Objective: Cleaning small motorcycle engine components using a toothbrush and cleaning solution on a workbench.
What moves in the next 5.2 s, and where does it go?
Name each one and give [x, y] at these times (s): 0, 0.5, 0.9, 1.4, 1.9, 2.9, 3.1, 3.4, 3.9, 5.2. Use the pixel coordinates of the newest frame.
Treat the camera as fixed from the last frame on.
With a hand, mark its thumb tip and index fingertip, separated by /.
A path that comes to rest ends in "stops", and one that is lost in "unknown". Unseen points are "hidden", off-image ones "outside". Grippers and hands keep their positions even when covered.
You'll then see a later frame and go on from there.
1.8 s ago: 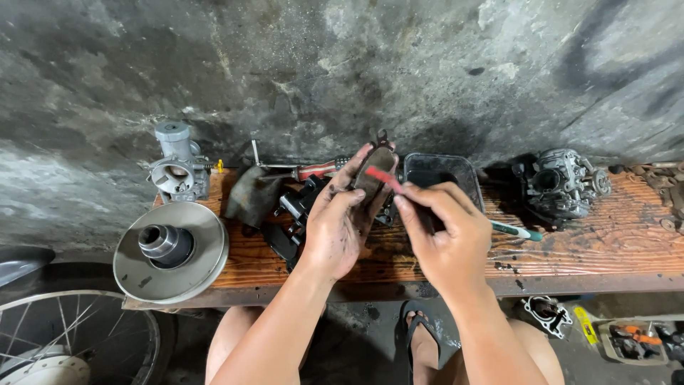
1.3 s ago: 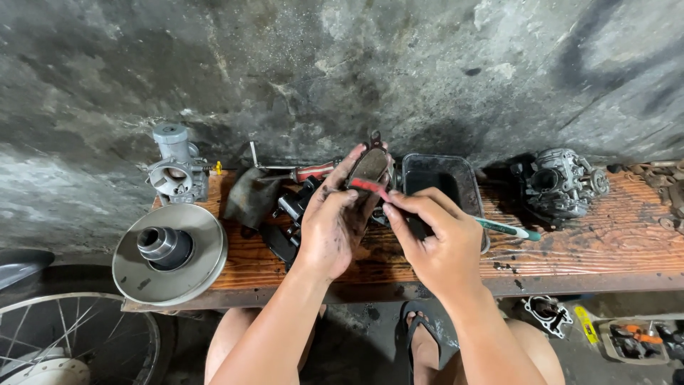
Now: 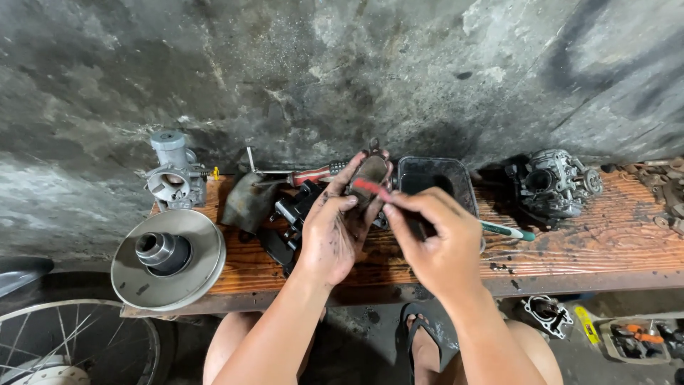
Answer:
brown worn brake pad: [368, 178] [365, 176] [362, 174] [365, 175] [363, 187] [366, 189] [366, 192] [368, 192] [370, 190] [376, 187]
red toothbrush: [381, 192] [377, 199] [373, 198] [379, 196] [401, 187] [400, 176] [388, 187] [400, 181] [394, 196] [409, 191]
left hand: [354, 203]/[361, 157] [352, 205]/[360, 159] [350, 203]/[358, 157] [349, 203]/[357, 158] [362, 196]/[361, 163] [366, 192]/[362, 161] [367, 191]/[366, 164] [370, 195]/[367, 169] [380, 199]/[366, 173] [374, 192]/[363, 172]
right hand: [389, 206]/[388, 202] [379, 209]/[381, 207] [377, 209]/[381, 208] [385, 207]/[384, 206] [410, 195]/[413, 192] [406, 188]/[409, 186] [393, 198]/[395, 198] [405, 194]/[408, 193] [400, 207]/[399, 207] [413, 201]/[413, 202]

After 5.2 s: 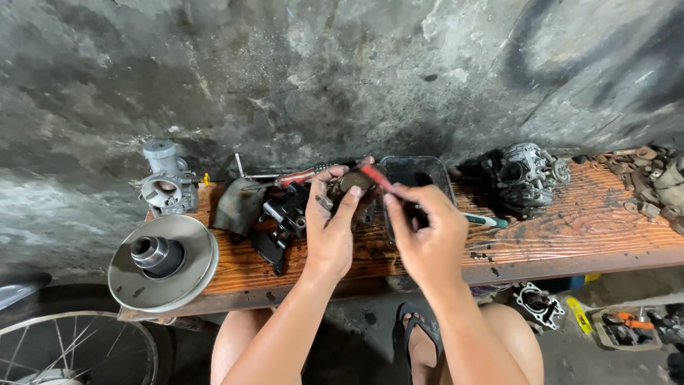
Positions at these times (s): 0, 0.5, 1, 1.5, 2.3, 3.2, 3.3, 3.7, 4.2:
brown worn brake pad: [356, 183] [354, 179] [358, 176] [357, 172] [339, 178] [280, 213] [275, 217] [299, 236] [306, 260]
red toothbrush: [385, 184] [384, 179] [373, 184] [362, 191] [405, 167] [338, 203] [333, 202] [343, 212] [326, 234]
left hand: [354, 187]/[343, 170] [347, 190]/[347, 161] [346, 188]/[348, 161] [345, 188]/[345, 158] [327, 191]/[322, 157] [275, 210]/[274, 194] [277, 214]/[278, 194] [261, 236]/[260, 221] [280, 281]/[254, 236]
right hand: [388, 193]/[389, 194] [389, 190]/[393, 189] [377, 196]/[379, 197] [366, 200]/[367, 200] [413, 179]/[416, 173] [312, 215]/[315, 208] [307, 215]/[314, 207] [328, 233]/[330, 231] [328, 251]/[326, 247]

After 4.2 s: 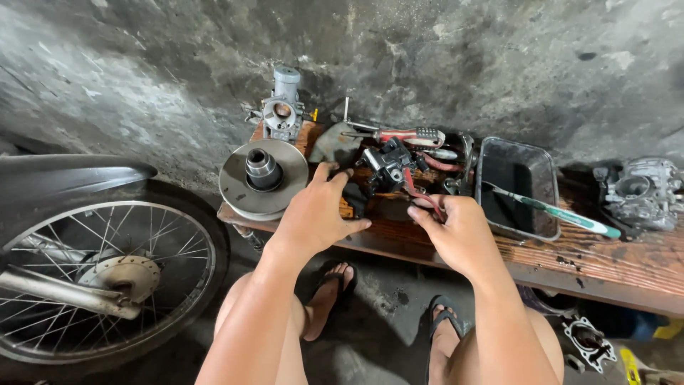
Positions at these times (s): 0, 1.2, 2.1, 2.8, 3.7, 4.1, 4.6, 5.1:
dark brake pad with long eyelet tab: [354, 200] [358, 204] [349, 199] [337, 198] [451, 134] [385, 110] [344, 114] [368, 117]
red toothbrush: [418, 196] [414, 209] [407, 207] [404, 188] [473, 162] [413, 148] [382, 146] [399, 142]
left hand: [367, 226]/[349, 179] [361, 223]/[357, 189] [355, 221]/[332, 190] [335, 209]/[339, 188] [443, 150]/[441, 123] [381, 127]/[373, 102] [341, 128]/[334, 107] [362, 131]/[359, 109]
right hand: [416, 212]/[412, 209] [405, 231]/[414, 222] [398, 218]/[406, 220] [420, 203]/[412, 196] [483, 171]/[483, 159] [427, 148]/[424, 138] [403, 149]/[395, 142] [420, 145]/[417, 134]

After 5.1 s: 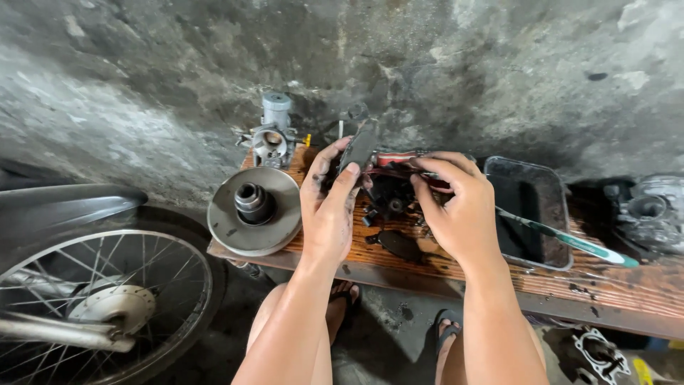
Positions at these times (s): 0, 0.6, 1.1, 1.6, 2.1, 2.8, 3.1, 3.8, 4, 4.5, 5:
dark brake pad with long eyelet tab: [358, 151] [512, 175] [522, 187] [522, 191] [524, 193] [534, 191] [536, 193] [535, 190] [535, 189] [531, 185] [527, 186]
green and white toothbrush: [558, 235] [558, 235] [565, 230] [574, 227] [641, 217] [590, 227] [583, 226] [611, 219] [568, 231] [587, 225] [609, 214]
left hand: [353, 165]/[348, 140] [504, 188]/[503, 162] [512, 194]/[515, 173] [513, 200]/[517, 177] [505, 211]/[525, 175] [512, 218]/[530, 178] [517, 218]/[534, 176] [503, 179]/[530, 170] [497, 181]/[526, 174] [507, 193]/[522, 172] [509, 202]/[520, 168]
right hand: [416, 175]/[412, 163] [620, 209]/[631, 191] [580, 225]/[594, 219] [573, 223]/[576, 218] outside/[667, 223] [638, 233]/[616, 224] [629, 235]/[607, 224] [658, 231]/[637, 220] [613, 234]/[590, 227] [635, 230]/[615, 222] [657, 226]/[637, 219]

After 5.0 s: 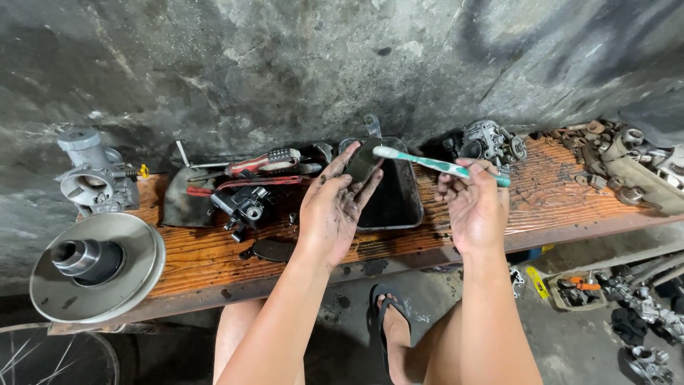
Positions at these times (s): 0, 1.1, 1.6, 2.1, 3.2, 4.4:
green and white toothbrush: [440, 166] [452, 169] [458, 169] [449, 163] [449, 163] [417, 191]
left hand: [350, 179]/[355, 146] [344, 178]/[351, 144] [350, 179]/[346, 145] [357, 183]/[356, 148] [357, 184]/[356, 149] [337, 165]/[359, 148]
right hand: [472, 166]/[460, 164] [479, 166]/[471, 169] [494, 167]/[484, 170] [482, 165]/[474, 164] [482, 167]/[467, 163] [446, 182]/[434, 183]

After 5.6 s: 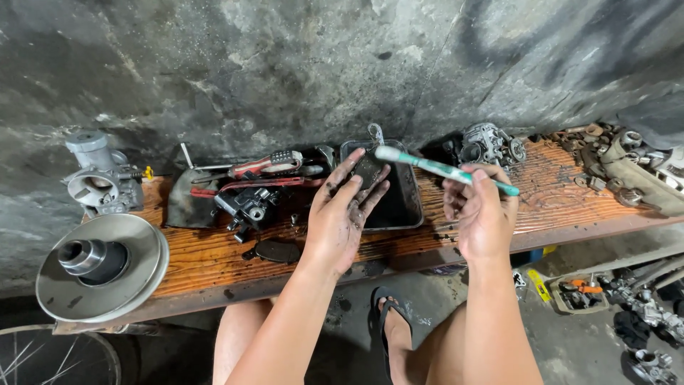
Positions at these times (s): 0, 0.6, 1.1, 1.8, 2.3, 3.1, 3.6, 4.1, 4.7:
dark brake pad with long eyelet tab: [367, 169] [365, 169] [372, 165] [375, 172] [375, 176] [385, 182] [349, 186] [195, 212] [173, 206]
green and white toothbrush: [447, 171] [438, 176] [434, 187] [453, 163] [427, 188] stops
left hand: [355, 178]/[362, 152] [352, 178]/[359, 154] [357, 180]/[365, 153] [361, 188]/[372, 154] [371, 187]/[373, 153] [371, 194]/[382, 194] [353, 194]/[354, 198] [210, 202]/[205, 206] [171, 209]/[160, 203]
right hand: [478, 171]/[465, 170] [468, 175]/[457, 172] [465, 180]/[452, 180] [484, 164]/[469, 163] [435, 175]/[432, 176] [460, 166]/[473, 162] [440, 160]/[449, 153] [312, 169]/[308, 157] [262, 186]/[256, 179]

